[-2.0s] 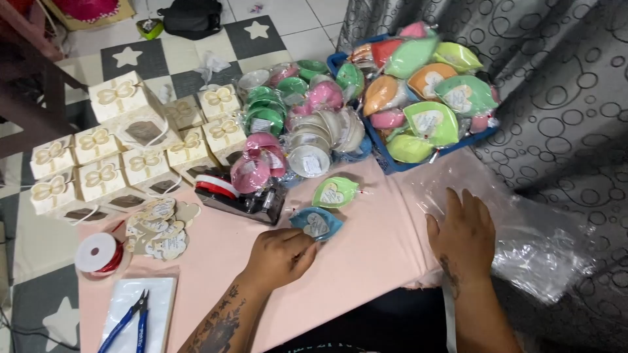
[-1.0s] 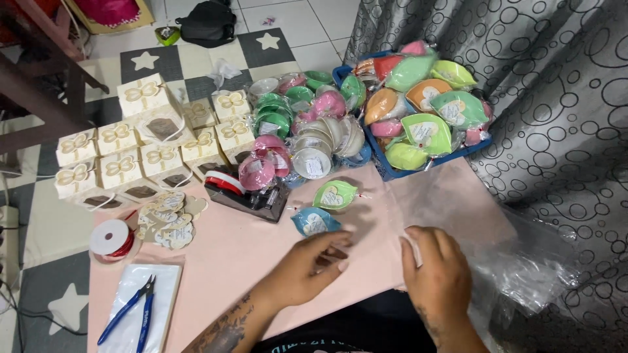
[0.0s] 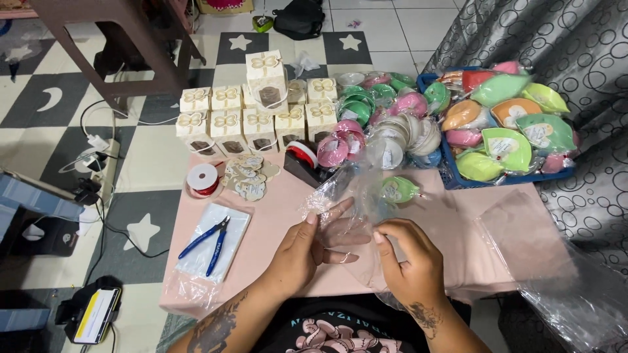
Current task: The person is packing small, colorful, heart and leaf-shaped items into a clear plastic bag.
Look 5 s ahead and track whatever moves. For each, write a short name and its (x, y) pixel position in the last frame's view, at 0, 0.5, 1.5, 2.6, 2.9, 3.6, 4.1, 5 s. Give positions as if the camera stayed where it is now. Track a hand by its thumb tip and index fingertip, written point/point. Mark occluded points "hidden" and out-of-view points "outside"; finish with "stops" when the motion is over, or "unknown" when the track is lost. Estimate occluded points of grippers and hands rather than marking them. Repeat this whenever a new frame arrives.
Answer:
clear plastic bag: (353, 216) (366, 230) (336, 208) (336, 218) (342, 220) (334, 212) (349, 221) (348, 242)
left hand: (313, 212)/(351, 203) (334, 219)/(349, 215) (302, 149)/(302, 156) (285, 167)/(290, 166) (304, 189)/(299, 162) (256, 209)/(250, 180) (257, 236)/(257, 198) (273, 235)/(273, 230)
right hand: (378, 240)/(379, 229) (374, 241)/(368, 224) (386, 236)/(383, 237) (371, 235)/(366, 197) (333, 246)/(335, 245) (391, 220)/(386, 229) (432, 234)/(416, 226) (413, 236)/(427, 215)

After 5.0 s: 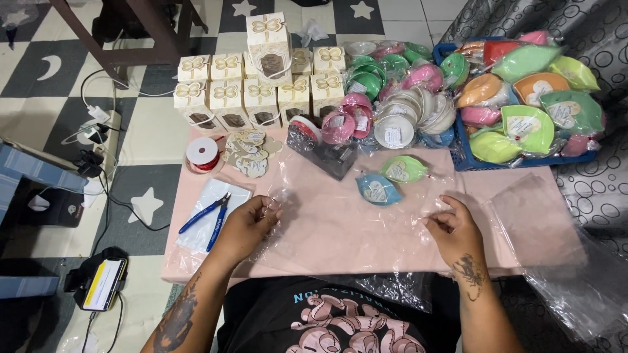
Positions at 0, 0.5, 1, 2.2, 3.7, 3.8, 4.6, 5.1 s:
clear plastic bag: (355, 226) (341, 222) (346, 210) (331, 219) (328, 213) (329, 214) (340, 208) (331, 198)
left hand: (278, 217)/(278, 211) (265, 208)/(270, 220) (256, 206)/(260, 200) (393, 223)/(380, 216) (386, 223)/(378, 228) (384, 218)/(376, 224) (397, 241)/(394, 238) (411, 256)/(404, 254)
right hand: (425, 221)/(441, 199) (441, 213)/(413, 206) (454, 209)/(424, 194) (398, 235)/(389, 207) (391, 221)/(392, 220) (391, 219)/(390, 219) (382, 216)/(368, 207) (358, 220)/(347, 199)

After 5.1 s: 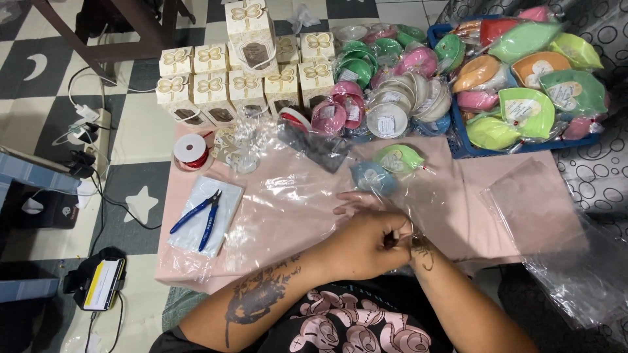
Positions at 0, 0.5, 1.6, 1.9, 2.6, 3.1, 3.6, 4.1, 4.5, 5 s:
clear plastic bag: (324, 191) (329, 181) (354, 196) (360, 216) (357, 211) (352, 214) (357, 217) (348, 220) (347, 221) (355, 220)
left hand: (406, 250)/(399, 247) (398, 248)/(393, 247) (276, 201)/(263, 170) (287, 240)/(289, 202) (284, 240)/(286, 219) (287, 155)/(301, 156) (292, 188)/(301, 185) (277, 201)/(295, 194) (271, 198)/(292, 194) (263, 194)/(289, 186)
right hand: (354, 212)/(342, 191) (364, 216)/(346, 193) (348, 196)/(315, 187) (324, 211)/(300, 185) (370, 142)/(336, 125) (322, 195)/(287, 201) (325, 206)/(295, 197) (289, 253)/(281, 204) (306, 237)/(290, 200) (461, 212)/(449, 203)

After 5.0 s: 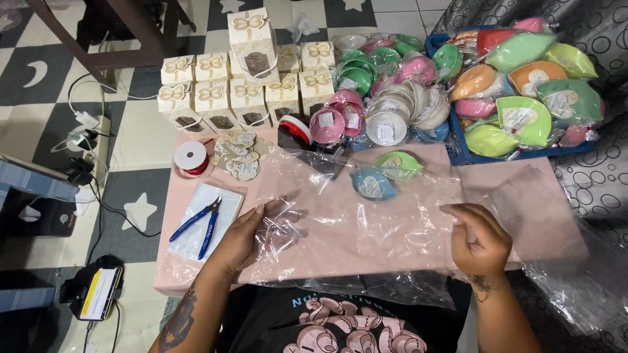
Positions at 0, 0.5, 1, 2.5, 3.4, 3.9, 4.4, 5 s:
clear plastic bag: (353, 226) (328, 234) (318, 239) (348, 221) (348, 226) (355, 237) (351, 240) (346, 243)
blue leaf-shaped dish: (372, 183) (372, 183) (372, 183) (453, 239) (371, 218) (329, 194) (320, 205) (313, 185)
left hand: (262, 201)/(288, 193) (221, 213)/(242, 205) (218, 221)/(244, 213) (274, 214)/(283, 199) (294, 188)/(299, 183) (308, 211)/(313, 191) (285, 169)/(307, 169) (301, 174)/(314, 167)
right hand: (458, 217)/(447, 208) (437, 199)/(428, 192) (397, 207)/(392, 197) (459, 270)/(458, 246) (393, 251)/(392, 206) (338, 210)/(348, 196) (339, 226)/(331, 204) (331, 208)/(320, 190)

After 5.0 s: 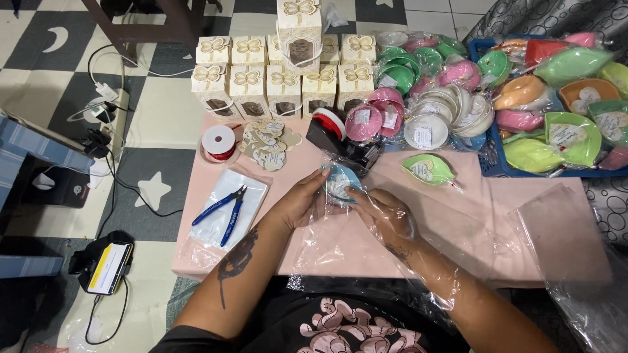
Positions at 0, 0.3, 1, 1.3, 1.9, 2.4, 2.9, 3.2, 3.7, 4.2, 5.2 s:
clear plastic bag: (368, 247) (366, 244) (375, 236) (385, 243) (386, 243) (385, 242) (385, 241) (384, 243) (384, 244) (384, 245) (381, 240)
blue leaf-shaped dish: (341, 184) (340, 179) (334, 179) (337, 181) (337, 183) (339, 183) (338, 184) (339, 184) (339, 185) (337, 184) (328, 177)
light green leaf-shaped dish: (429, 169) (429, 169) (429, 169) (429, 169) (425, 167) (437, 185) (421, 181) (419, 185) (431, 194) (453, 187) (524, 269)
wrapped white round bowl: (426, 132) (426, 132) (426, 132) (426, 132) (426, 132) (426, 132) (426, 132) (423, 155) (421, 168) stops
left hand: (328, 171)/(340, 166) (331, 175)/(339, 168) (325, 176)/(332, 170) (327, 176)/(339, 174) (326, 177)/(335, 169) (328, 176)/(337, 169) (327, 177)/(337, 169) (328, 178)/(338, 169) (327, 177)/(337, 169) (326, 177)/(337, 166) (315, 172)/(332, 166)
right hand: (357, 209)/(349, 190) (358, 204)/(356, 179) (418, 229)/(411, 216) (528, 238)/(516, 223) (434, 181)/(443, 167) (446, 177)/(448, 154) (436, 177)/(469, 173) (430, 191)/(434, 183) (446, 188)/(440, 182) (462, 191)/(465, 173) (522, 260)/(515, 239)

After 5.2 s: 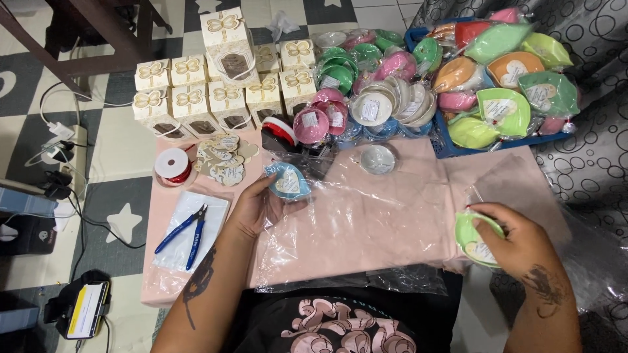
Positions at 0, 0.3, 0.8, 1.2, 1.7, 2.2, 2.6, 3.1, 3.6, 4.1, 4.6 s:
clear plastic bag: (348, 233) (347, 237) (346, 239) (345, 238) (338, 241) (332, 241) stops
light green leaf-shaped dish: (478, 238) (428, 242) (365, 217) (341, 196) (307, 193) (296, 186) (294, 185) (296, 182) (294, 185) stops
left hand: (273, 178)/(291, 170) (276, 181)/(294, 170) (280, 182)/(290, 168) (283, 187)/(288, 172) (286, 187)/(292, 170) (289, 186)/(297, 171) (293, 191)/(295, 173) (292, 188)/(294, 174) stops
right hand: (479, 231)/(471, 211) (434, 238)/(415, 216) (376, 216)/(369, 200) (356, 223)/(350, 194) (331, 212)/(321, 184) (303, 206)/(307, 179) (302, 208)/(305, 183) (323, 200)/(313, 177) (306, 202)/(300, 187) (307, 199)/(296, 183) (312, 202)/(306, 184)

